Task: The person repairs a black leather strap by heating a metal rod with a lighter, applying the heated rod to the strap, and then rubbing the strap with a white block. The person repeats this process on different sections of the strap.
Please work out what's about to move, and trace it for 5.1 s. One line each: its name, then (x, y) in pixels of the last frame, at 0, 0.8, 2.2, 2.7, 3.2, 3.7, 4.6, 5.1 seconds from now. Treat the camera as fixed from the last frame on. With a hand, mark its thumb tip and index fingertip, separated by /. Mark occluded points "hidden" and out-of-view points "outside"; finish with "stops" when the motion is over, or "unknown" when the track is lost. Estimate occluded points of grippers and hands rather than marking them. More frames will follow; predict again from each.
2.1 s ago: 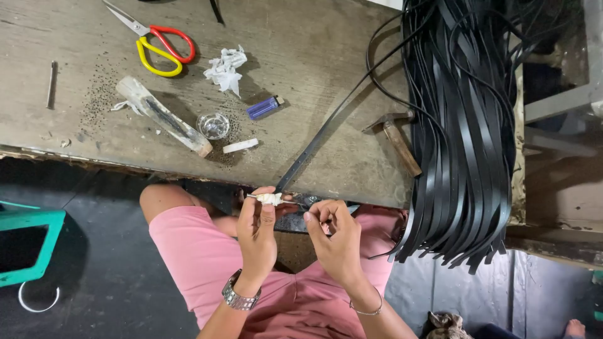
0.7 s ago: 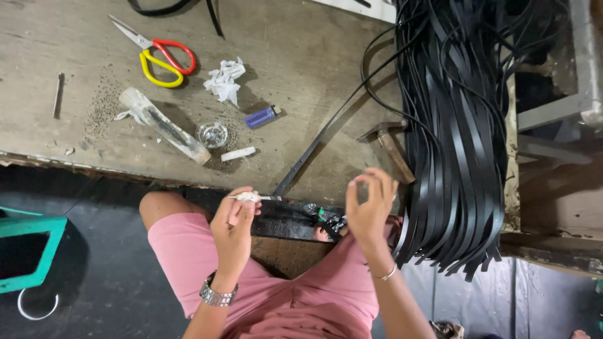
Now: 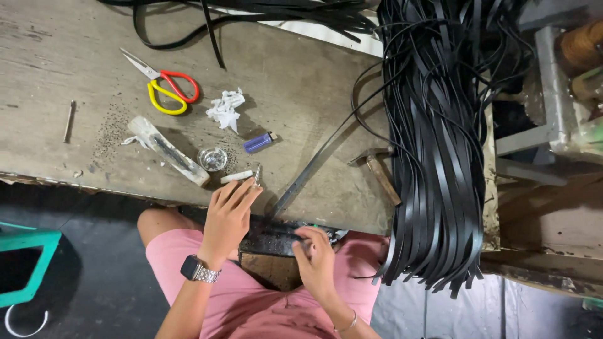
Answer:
metal rod with white wrapped grip: (256, 183) (259, 196) stops
black leather strap: (347, 120) (361, 119) (312, 114) (260, 42) outside hidden hidden hidden
black leather strap: hidden hidden hidden hidden hidden hidden (454, 200) (418, 135)
left hand: (245, 203)/(260, 189) (287, 207)/(299, 198) (310, 104)/(315, 116) (235, 25)/(238, 16) outside (371, 212)/(380, 207) (385, 242)/(398, 240) (351, 239)/(348, 241)
right hand: (296, 243)/(296, 234) (296, 247)/(287, 242) (495, 242)/(487, 242) (418, 92)/(418, 80) outside (425, 240)/(429, 234) (436, 244)/(435, 244) (382, 181)/(373, 165)

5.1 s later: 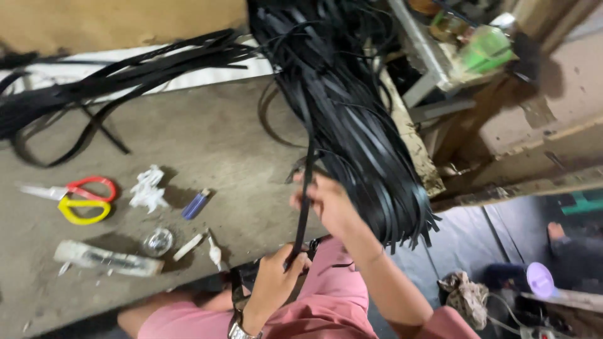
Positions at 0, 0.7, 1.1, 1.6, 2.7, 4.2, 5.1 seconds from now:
metal rod with white wrapped grip: (215, 253) (215, 253) (215, 253) (217, 245) (230, 212) (225, 215) (239, 214)
black leather strap: (310, 146) (209, 150) (218, 149) stops
left hand: (304, 253)/(305, 255) (264, 259)/(278, 271) (251, 269)/(256, 283) (210, 268)/(219, 251) (220, 213)/(225, 199) (221, 222)/(220, 200) (249, 220)/(238, 207)
right hand: (309, 189)/(297, 179) (239, 197)/(227, 186) (251, 244)/(244, 221) (252, 253)/(245, 219) (252, 240)/(245, 206) stops

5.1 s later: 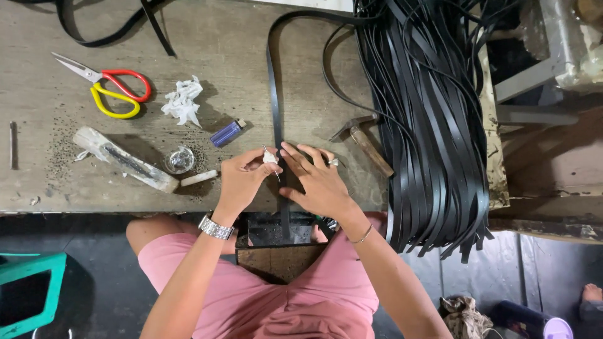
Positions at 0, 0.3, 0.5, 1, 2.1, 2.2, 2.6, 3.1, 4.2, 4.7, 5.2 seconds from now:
metal rod with white wrapped grip: (270, 159) (273, 163) (270, 160) (270, 159) (273, 161) (273, 161) (278, 167) (281, 173) (283, 176) (280, 174) (265, 163)
hammer with wooden handle: (366, 144) (366, 144) (366, 144) (366, 144) (366, 144) (366, 144) (366, 144) (365, 143) (343, 151) (359, 143) (359, 143)
left hand: (281, 167)/(272, 151) (284, 171)/(276, 153) (273, 164)/(268, 151) (268, 162)/(270, 153) (274, 166)/(270, 154) (275, 165)/(270, 153) (282, 172)/(282, 163) (282, 175)/(289, 167) (281, 177)/(288, 167) (282, 178)/(284, 165) (270, 163)/(264, 150)
right hand: (279, 192)/(283, 155) (279, 190)/(279, 156) (279, 191)/(280, 155) (277, 194)/(277, 154) (276, 196)/(277, 158) (276, 195)/(278, 158) (277, 197)/(283, 155) (366, 156)/(377, 145) (338, 172)/(350, 157) (279, 195)/(284, 170) (276, 204)/(278, 170)

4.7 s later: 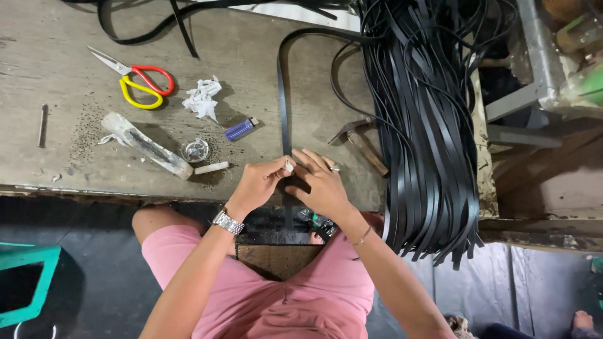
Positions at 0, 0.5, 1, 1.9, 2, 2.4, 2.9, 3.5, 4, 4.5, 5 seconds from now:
metal rod with white wrapped grip: (288, 167) (276, 156) (279, 156) (285, 166) (287, 166) (286, 169) (286, 168) (277, 157) (249, 146) (249, 147) (259, 152)
hammer with wooden handle: (362, 145) (362, 145) (362, 145) (358, 142) (361, 140) (312, 171) (350, 142) (361, 149) stops
left hand: (289, 171)/(293, 160) (280, 156)/(276, 145) (282, 159)/(283, 146) (282, 168)/(290, 159) (283, 167)/(292, 156) (284, 169)/(292, 162) (283, 171)/(291, 160) (276, 157)/(281, 149) (245, 143)/(252, 139) (245, 143)/(252, 139) (259, 152)/(262, 144)
right hand: (285, 189)/(291, 166) (282, 196)/(286, 165) (282, 196)/(289, 166) (362, 159)/(374, 151) (361, 154)/(372, 154) (315, 191)/(333, 187) (346, 161)/(361, 153) (286, 184)/(289, 165) (284, 183)/(290, 165) (282, 183)/(289, 164) (287, 180)/(287, 159)

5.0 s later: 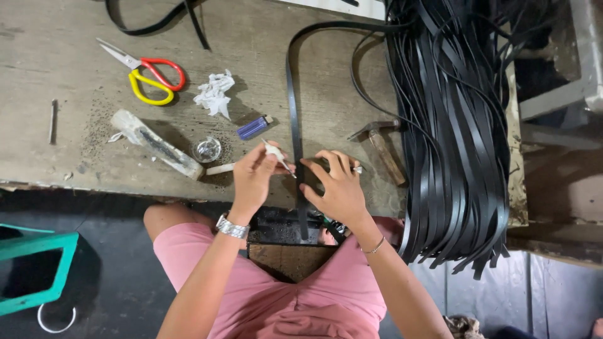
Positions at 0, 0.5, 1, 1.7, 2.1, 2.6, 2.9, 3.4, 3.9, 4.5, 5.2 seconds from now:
metal rod with white wrapped grip: (275, 153) (233, 186) (228, 218) (265, 224) (261, 216) (258, 220) (257, 221) (258, 226) (260, 226) (255, 227) (241, 223)
left hand: (275, 155)/(278, 145) (227, 188)/(229, 179) (218, 220)/(225, 211) (264, 224)/(266, 217) (249, 218)/(260, 207) (250, 221)/(259, 212) (249, 222)/(257, 214) (254, 231)/(261, 218) (257, 230)/(264, 217) (245, 226)/(254, 220) (244, 226)/(242, 216)
right hand: (303, 184)/(304, 161) (309, 181)/(311, 166) (368, 188)/(371, 179) (371, 171)/(372, 175) (345, 197)/(342, 203) (296, 248)/(307, 244) (296, 249)/(308, 247) (299, 251)/(308, 248) (301, 255)/(313, 249) (316, 254)/(325, 251) (356, 198)/(356, 196)

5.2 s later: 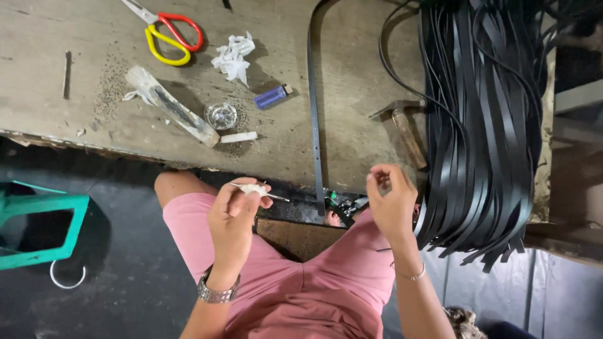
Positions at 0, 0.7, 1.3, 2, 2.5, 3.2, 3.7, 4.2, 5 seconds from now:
metal rod with white wrapped grip: (254, 190) (227, 184) (201, 180) (207, 179) (244, 221) (261, 226) stops
blue lighter: (272, 96) (272, 96) (272, 96) (283, 125) (300, 216) (304, 219) stops
left hand: (257, 193)/(255, 183) (229, 185)/(226, 180) (205, 183)/(203, 180) (193, 185)/(207, 176) (223, 220)/(244, 217) (242, 228)/(263, 222) (246, 226)/(265, 219) stops
right hand: (373, 176)/(374, 174) (266, 238)/(262, 243) (287, 127)/(285, 126) (276, 129)/(277, 108) (301, 205)/(286, 226) (312, 201)/(300, 225) (314, 197)/(305, 219) stops

